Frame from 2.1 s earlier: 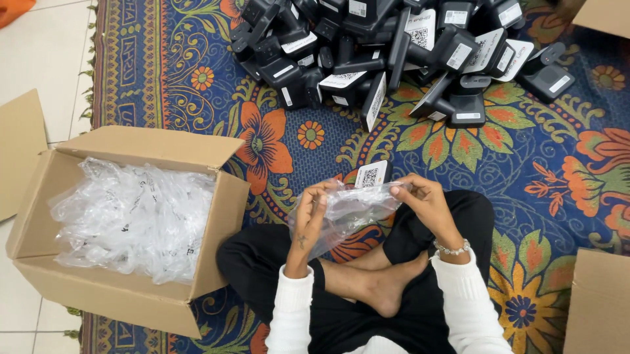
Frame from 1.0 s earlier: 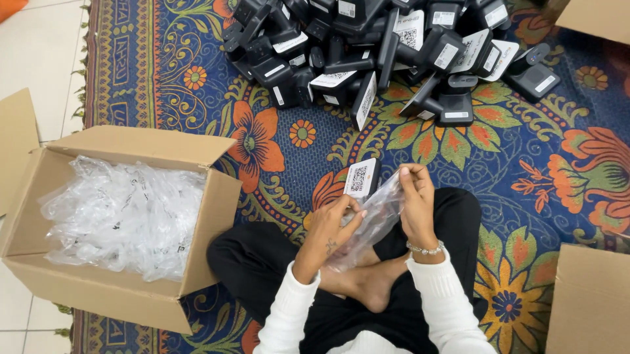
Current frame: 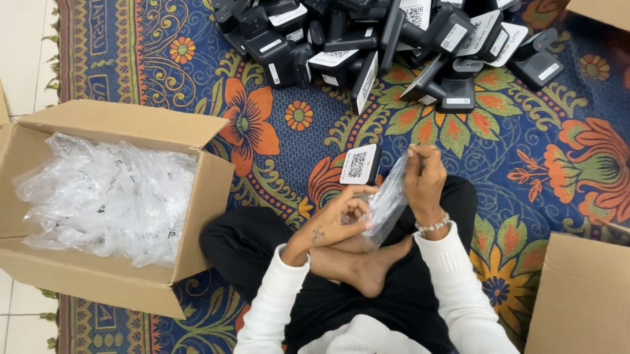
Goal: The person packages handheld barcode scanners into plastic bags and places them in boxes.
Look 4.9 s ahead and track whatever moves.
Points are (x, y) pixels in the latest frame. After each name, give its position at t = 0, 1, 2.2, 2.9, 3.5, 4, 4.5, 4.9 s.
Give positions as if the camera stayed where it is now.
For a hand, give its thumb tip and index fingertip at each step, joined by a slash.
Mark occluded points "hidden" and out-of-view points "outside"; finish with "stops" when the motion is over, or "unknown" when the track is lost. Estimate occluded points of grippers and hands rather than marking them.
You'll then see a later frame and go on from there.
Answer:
clear plastic bag: (388, 200) (378, 193) (355, 161) (381, 169) (361, 158) (362, 160) (347, 159) (347, 157)
left hand: (369, 225)/(373, 194) (340, 180)/(341, 181) (322, 109)/(335, 119) (305, 129)/(306, 125) (321, 159)/(314, 143) (309, 156)/(306, 142) (297, 160)/(296, 164) (295, 152)/(293, 158)
right hand: (412, 150)/(416, 152) (441, 154)/(441, 157) (409, 187)/(401, 149) (475, 146)/(481, 142) (428, 144)/(425, 141) (421, 171)/(420, 170) (404, 173)/(409, 174) (403, 164)/(407, 166)

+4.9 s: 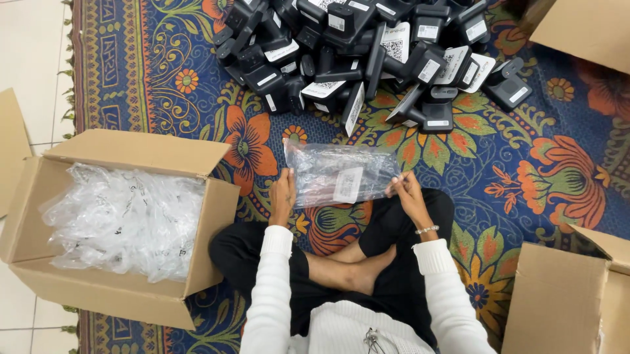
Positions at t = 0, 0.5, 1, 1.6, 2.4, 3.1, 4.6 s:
clear plastic bag: (341, 174) (327, 168) (286, 188) (290, 183) (277, 168) (306, 179) (339, 198)
black scanner with white QR code face: (349, 185) (349, 185) (349, 185) (349, 185) (366, 192) (377, 193) (340, 192)
left hand: (291, 170)/(289, 176) (275, 173)/(267, 174) (338, 175)/(323, 164) (331, 179)/(319, 176) (320, 182)/(317, 167) (347, 211)/(357, 173) (364, 235)/(366, 227)
right hand: (394, 179)/(398, 181) (371, 181)/(377, 183) (333, 193)/(342, 187) (325, 208)/(332, 192) (383, 188)/(389, 181) (398, 187)/(385, 182) (337, 208)/(337, 192)

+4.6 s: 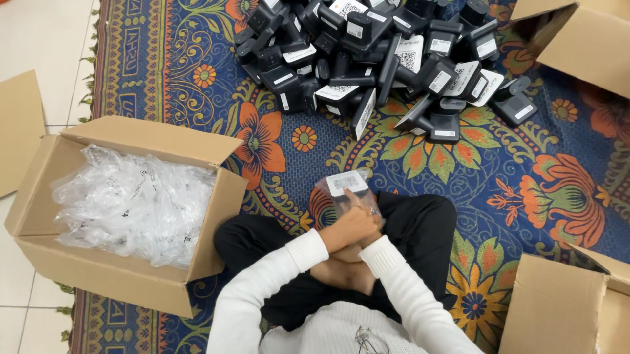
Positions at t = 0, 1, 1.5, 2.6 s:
clear plastic bag: (346, 196) (352, 183) (347, 199) (343, 198)
left hand: (370, 232)/(372, 225) (319, 195)/(316, 194) (324, 213)/(330, 209) (326, 217)/(331, 190)
right hand: (343, 207)/(345, 191) (382, 187)/(383, 179) (374, 202)/(388, 198) (369, 212)/(358, 186)

